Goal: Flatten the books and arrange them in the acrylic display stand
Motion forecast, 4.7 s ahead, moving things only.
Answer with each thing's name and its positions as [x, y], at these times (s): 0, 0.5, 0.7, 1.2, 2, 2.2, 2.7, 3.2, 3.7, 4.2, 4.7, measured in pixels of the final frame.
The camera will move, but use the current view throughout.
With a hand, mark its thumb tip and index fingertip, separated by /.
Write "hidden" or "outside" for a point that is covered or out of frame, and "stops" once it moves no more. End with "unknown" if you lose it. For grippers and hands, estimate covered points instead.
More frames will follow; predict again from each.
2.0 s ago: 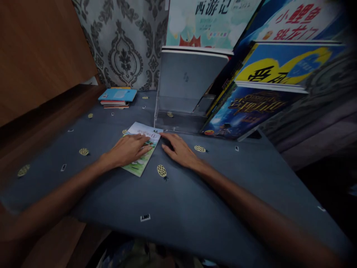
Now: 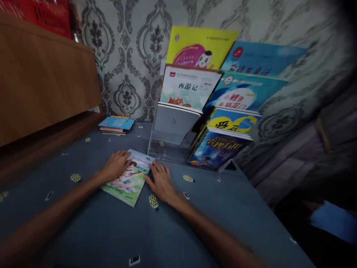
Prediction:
book with boy playing guitar on cover: [130, 176] [128, 175] [126, 175] [131, 171] [167, 144] [174, 133] [183, 104] [181, 118] [177, 123] stops
left hand: [131, 159]/[132, 154] [128, 157]/[130, 150] [126, 154]/[125, 153] [128, 149]/[127, 149] [153, 126]/[150, 127] [155, 116]/[152, 119] [160, 90]/[160, 93] [162, 102]/[160, 109] [160, 112]/[157, 111] [159, 109]/[158, 116] [159, 109]/[158, 115]
right hand: [145, 176]/[147, 165] [134, 193]/[140, 174] [133, 194]/[139, 172] [145, 175]/[150, 160] [178, 140]/[178, 137] [183, 130]/[184, 125] [193, 106]/[195, 103] [192, 120]/[191, 117] [186, 129]/[191, 116] [188, 130]/[186, 122] [189, 132]/[187, 121]

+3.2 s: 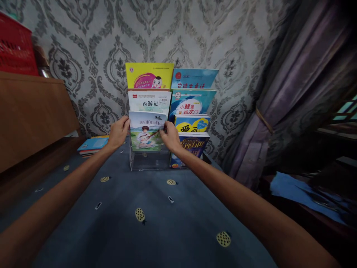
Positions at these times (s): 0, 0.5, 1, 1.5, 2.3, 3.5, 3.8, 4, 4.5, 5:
left hand: [131, 121]/[131, 126] [133, 129]/[131, 128] [132, 127]/[133, 132] [132, 126]/[133, 131] [132, 129]/[131, 131] [132, 124]/[131, 125] [132, 124]/[131, 124] [131, 129]/[131, 127] [106, 150]/[104, 146] [109, 148]/[109, 146]
right hand: [161, 131]/[159, 128] [158, 139]/[161, 128] [160, 139]/[159, 133] [162, 141]/[159, 132] [162, 140]/[159, 133] [157, 137]/[157, 121] [145, 134]/[137, 121] [144, 139]/[136, 126] [145, 150]/[137, 138] [147, 173]/[136, 164]

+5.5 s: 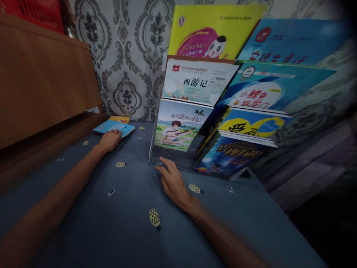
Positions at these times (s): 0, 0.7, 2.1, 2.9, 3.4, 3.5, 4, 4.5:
blue book with girl in hat on cover: [114, 129] [118, 174] [129, 193] [120, 198] [123, 198] [124, 197] [124, 192] [132, 198]
left hand: [121, 137]/[121, 136] [135, 196]/[134, 192] [121, 174]/[122, 172] [130, 223]/[136, 205] [111, 220]/[106, 203] [118, 217]/[119, 196] [123, 207]/[121, 201] [128, 199]/[124, 199]
right hand: [165, 175]/[153, 168] [162, 176]/[151, 172] [151, 206]/[148, 197] [140, 221]/[139, 205] [142, 222]/[139, 206] [142, 222]/[139, 206] [143, 220]/[138, 203] [151, 210]/[150, 198]

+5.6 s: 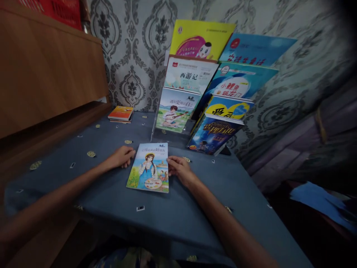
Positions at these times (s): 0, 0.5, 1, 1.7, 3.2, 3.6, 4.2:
left hand: [137, 153]/[132, 158] [140, 148]/[143, 148] [141, 149]/[143, 148] [149, 182]/[167, 192] unknown
right hand: [163, 159]/[165, 164] [150, 158]/[144, 152] [165, 155]/[160, 148] [162, 157]/[160, 150] [165, 155]/[163, 147] [214, 145]/[198, 132] [134, 176]/[129, 166]

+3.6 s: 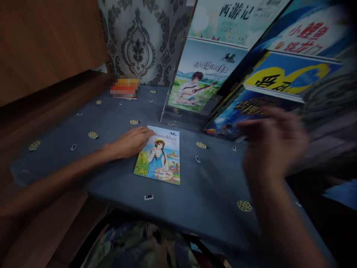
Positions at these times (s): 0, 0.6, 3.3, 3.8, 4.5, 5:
blue book with girl in hat on cover: [159, 153] [159, 153] [174, 131] [176, 125] [207, 73] [235, 45]
left hand: [148, 139]/[156, 136] [147, 134]/[153, 129] unknown
right hand: [263, 133]/[236, 112] [140, 164]/[135, 151] [191, 140]/[183, 142] [194, 131]/[188, 132] [223, 95]/[225, 77] [253, 62]/[243, 56]

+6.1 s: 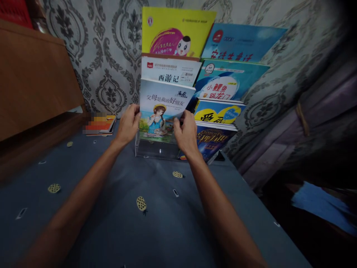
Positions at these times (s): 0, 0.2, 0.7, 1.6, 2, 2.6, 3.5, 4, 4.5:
blue book with girl in hat on cover: [162, 113] [162, 114] [159, 117] [159, 118] stops
left hand: [140, 113]/[142, 113] [139, 114]/[140, 114] [138, 119]/[140, 118] [139, 111]/[141, 90] [138, 109]/[142, 93] [140, 115]/[142, 106] [139, 117]/[143, 109] stops
right hand: [176, 118]/[175, 114] [175, 120]/[173, 114] [171, 123]/[170, 118] [170, 124]/[172, 113] [170, 124]/[173, 113] [167, 125]/[172, 112] [166, 127]/[170, 116] stops

